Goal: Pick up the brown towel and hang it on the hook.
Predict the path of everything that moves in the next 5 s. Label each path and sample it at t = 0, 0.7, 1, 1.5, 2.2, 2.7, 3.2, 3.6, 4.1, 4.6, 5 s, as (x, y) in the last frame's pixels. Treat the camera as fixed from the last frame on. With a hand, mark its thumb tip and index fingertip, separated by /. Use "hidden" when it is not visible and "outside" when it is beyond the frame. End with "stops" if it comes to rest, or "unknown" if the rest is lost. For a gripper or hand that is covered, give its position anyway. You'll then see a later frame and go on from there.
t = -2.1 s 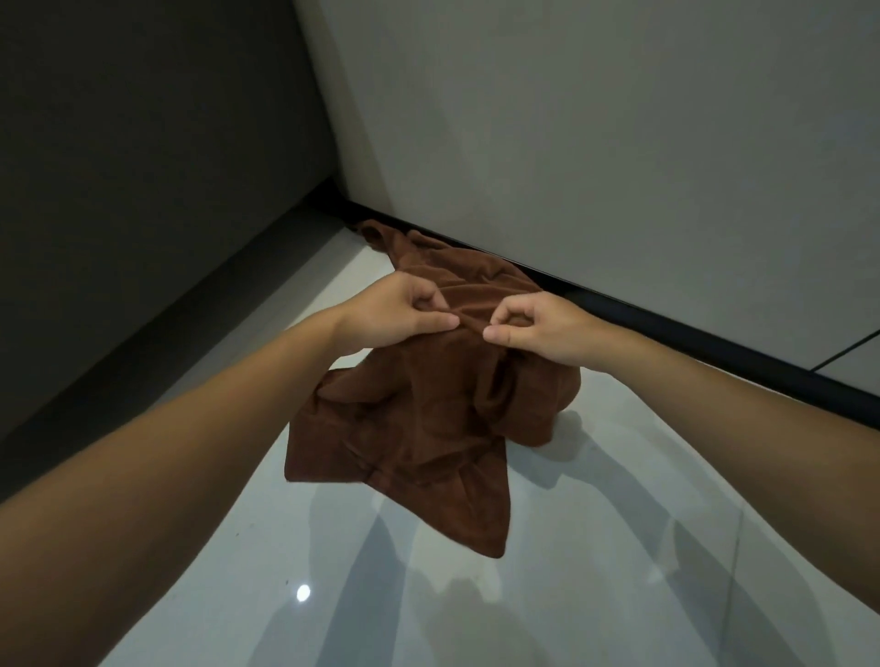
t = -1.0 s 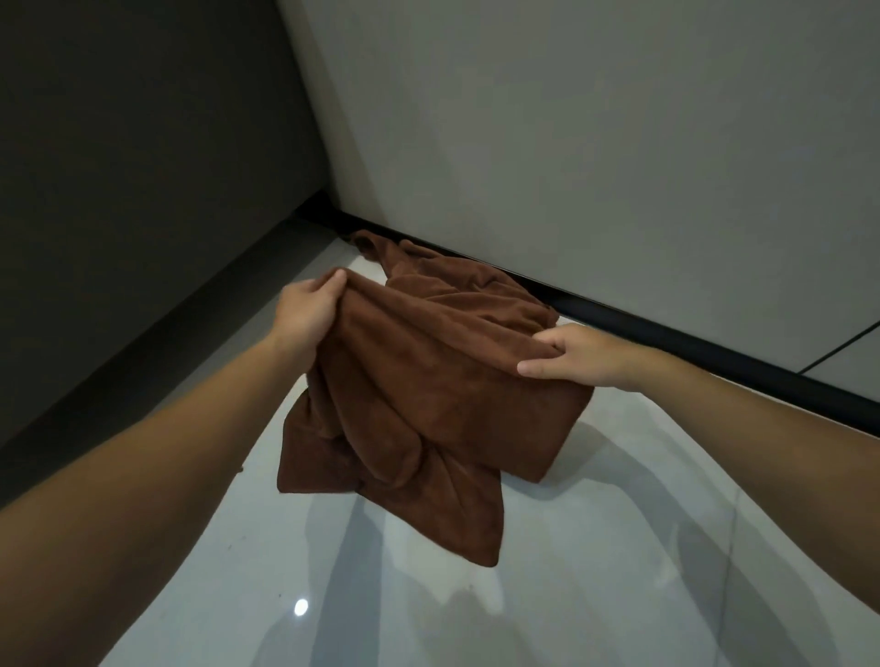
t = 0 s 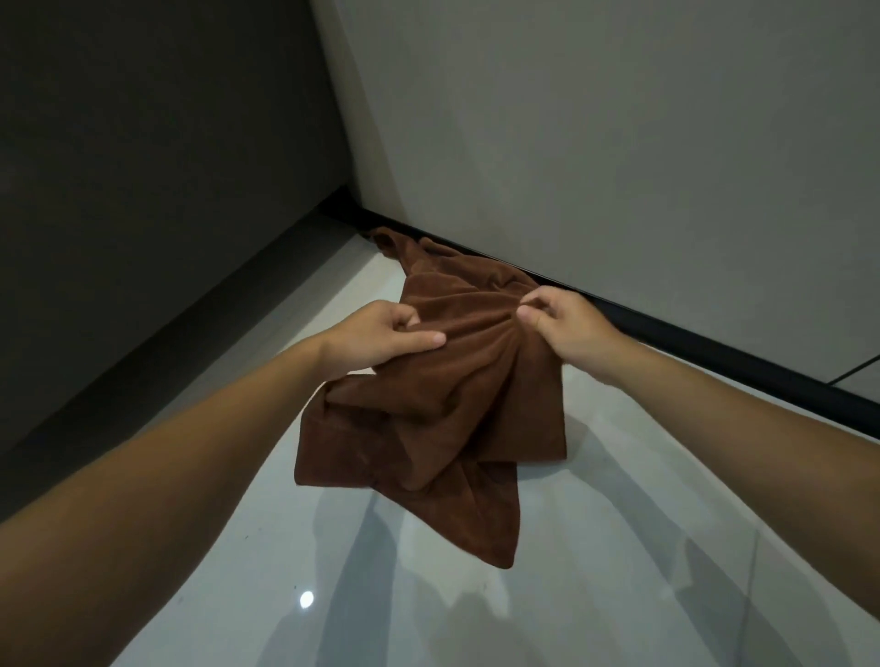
brown towel: (467, 385) (438, 387) (447, 391) (471, 387) (465, 391) (465, 390) (468, 389) (469, 388) (526, 358) (543, 354) (530, 362)
left hand: (449, 332)/(417, 344) (336, 303)/(346, 289) (420, 271)/(419, 290) (465, 300)/(466, 277) (435, 280)/(449, 291) (479, 302)/(486, 295) (485, 302)/(487, 316) (487, 312)/(490, 315) (412, 352)/(429, 355) (425, 331)/(437, 336) (404, 332)/(420, 358)
right hand: (514, 308)/(510, 313) (492, 369)/(487, 375) (497, 314)/(495, 319) (483, 331)/(482, 334) (493, 363)/(493, 366) (482, 312)/(484, 310) (491, 314)/(504, 305) (505, 297)/(510, 280) (681, 232)/(683, 236) (700, 254)/(704, 258) (699, 255)/(703, 260)

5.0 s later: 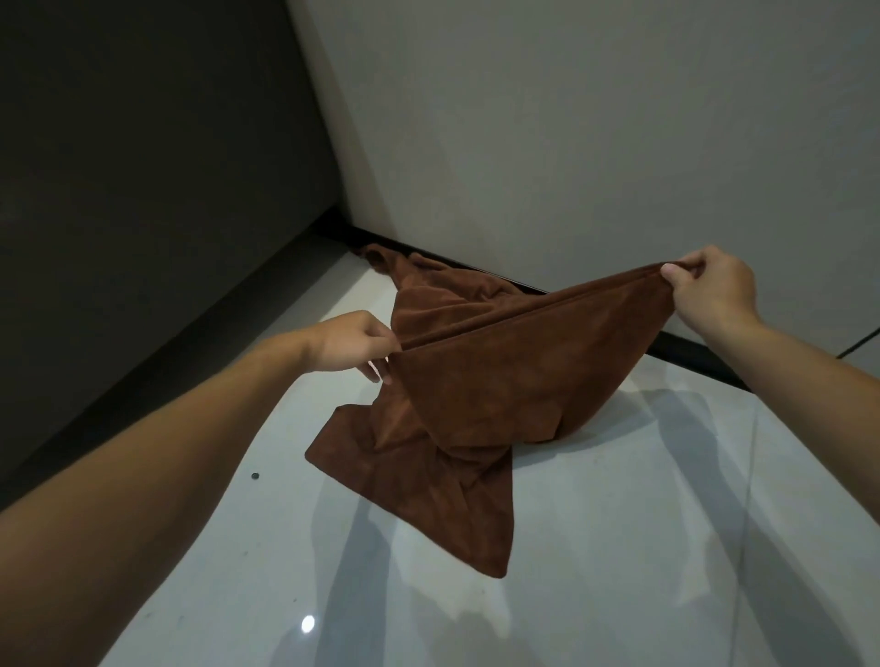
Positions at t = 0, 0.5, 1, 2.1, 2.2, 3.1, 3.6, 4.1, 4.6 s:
brown towel: (516, 369) (480, 342) (458, 343) (497, 372) (519, 365) (477, 296) outside hidden hidden
left hand: (394, 344)/(410, 368) (358, 273)/(346, 269) (369, 231)/(368, 226) (493, 295)/(485, 300) (490, 320)/(481, 319) (326, 215)/(331, 210) outside unknown
right hand: (670, 261)/(674, 265) (634, 288)/(637, 292) (609, 328)/(604, 334) (524, 252)/(525, 248) (558, 237)/(560, 234) (624, 217)/(622, 215) outside unknown

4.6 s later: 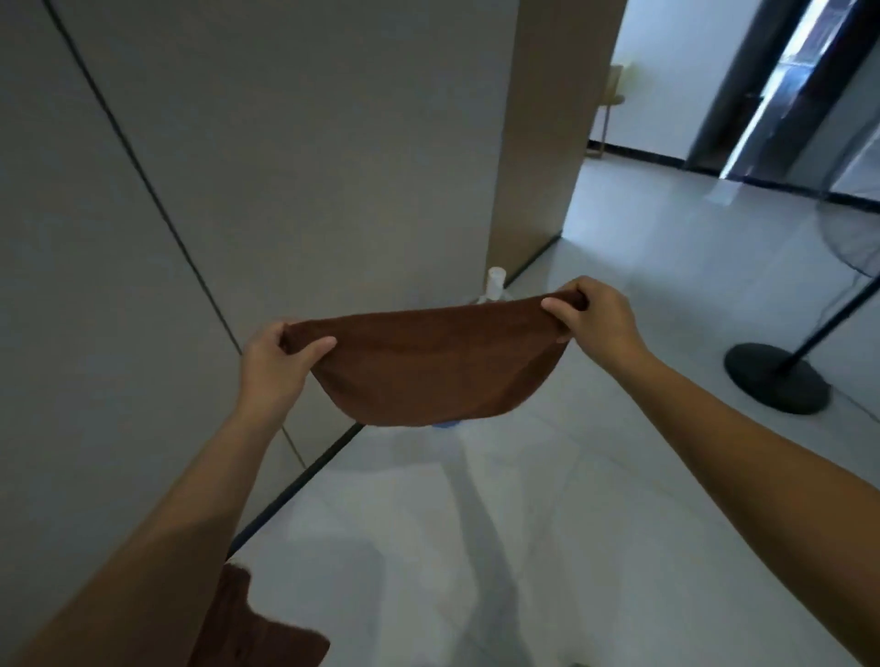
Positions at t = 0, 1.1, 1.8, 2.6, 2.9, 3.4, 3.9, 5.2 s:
brown towel: (437, 364) outside hidden hidden hidden hidden hidden outside
left hand: (334, 338)/(318, 331) outside unknown

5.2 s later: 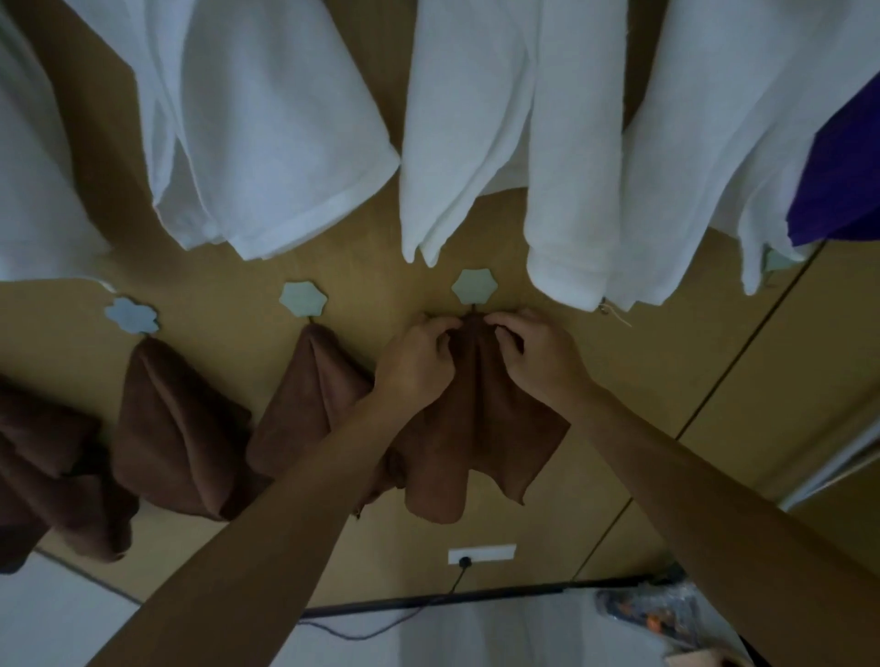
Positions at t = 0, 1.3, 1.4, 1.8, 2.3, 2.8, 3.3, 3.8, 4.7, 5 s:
brown towel: (472, 413) (475, 418) (477, 421) (468, 432) (468, 432) (468, 432) hidden hidden hidden hidden
left hand: (445, 331)/(460, 319) (455, 422)/(429, 377) (461, 432)/(431, 381) (434, 522)/(397, 447) outside unknown
right hand: (501, 326)/(486, 315) (489, 404)/(512, 374) (492, 416)/(519, 372) (472, 502)/(485, 425) outside unknown

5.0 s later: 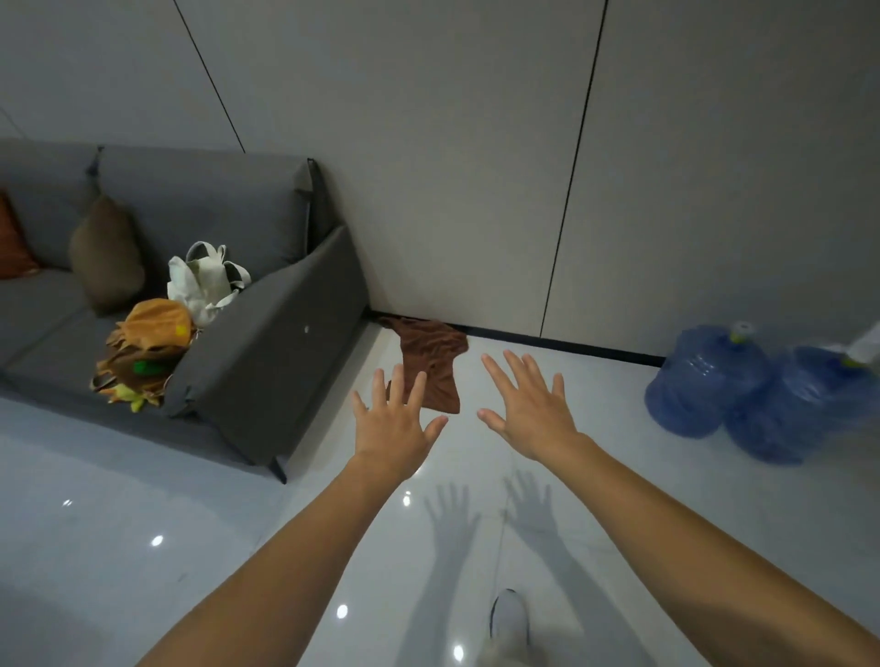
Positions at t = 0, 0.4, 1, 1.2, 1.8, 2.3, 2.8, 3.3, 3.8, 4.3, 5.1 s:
brown towel: (429, 374) (429, 374) (429, 374) (429, 374) (429, 374) (436, 380) (438, 375) (442, 371) (441, 367) (445, 364) (434, 361)
left hand: (447, 410)/(422, 365) (440, 309)/(419, 285) (411, 289)/(397, 281) (417, 324)/(404, 321) (435, 375)/(426, 367) (429, 387)/(428, 385) (442, 346)/(443, 344) (441, 346)/(441, 342) (436, 346)/(432, 348) (416, 351)/(415, 355) (432, 343)/(431, 345)
right hand: (477, 406)/(488, 352) (461, 306)/(467, 271) (432, 283)/(436, 264) (438, 319)/(438, 302) (443, 368)/(445, 355) (438, 359)/(439, 357) (441, 351)/(441, 347) (441, 345)/(440, 343) (437, 343)/(440, 345) (446, 334)/(452, 332) (427, 341)/(426, 342)

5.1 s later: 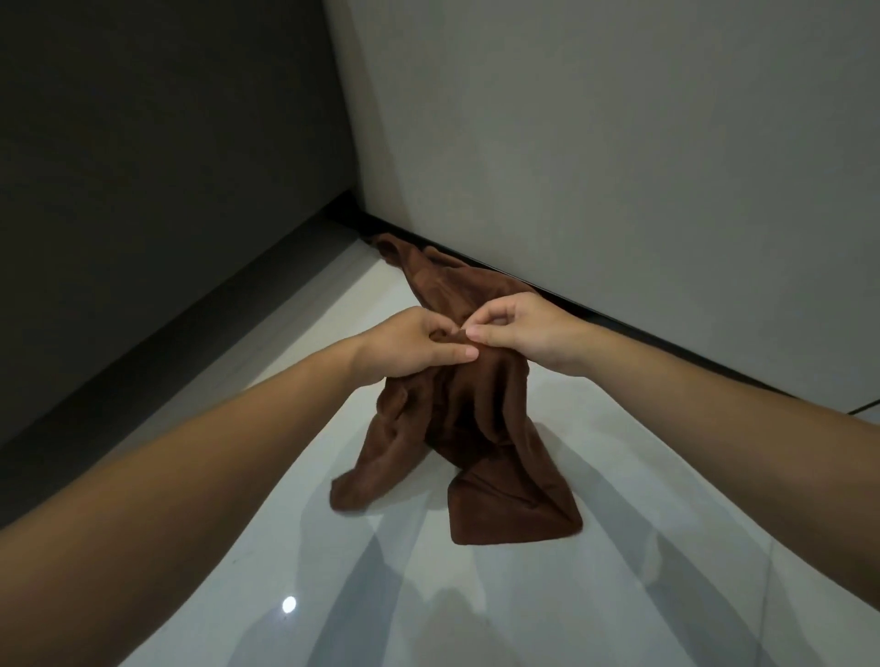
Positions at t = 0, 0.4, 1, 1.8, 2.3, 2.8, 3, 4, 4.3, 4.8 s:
brown towel: (467, 419) (458, 388) (430, 407) (433, 415) (417, 414) (431, 397) (470, 393) (509, 375) (494, 374) (475, 366)
left hand: (480, 347)/(474, 350) (352, 269)/(349, 285) (438, 330)/(451, 326) (432, 353)/(444, 349) (446, 367)/(450, 366) (446, 343)/(434, 349) (407, 362)/(389, 357) (385, 350)/(373, 361) (365, 363)/(345, 364) (331, 302)/(323, 307)
right hand: (465, 333)/(461, 336) (524, 347)/(531, 358) (454, 327)/(449, 330) (450, 372)/(458, 371) (448, 367)/(452, 364) (469, 346)/(480, 348) (549, 315)/(558, 318) (622, 288)/(629, 291) (618, 290)/(625, 292) (616, 293)/(623, 295)

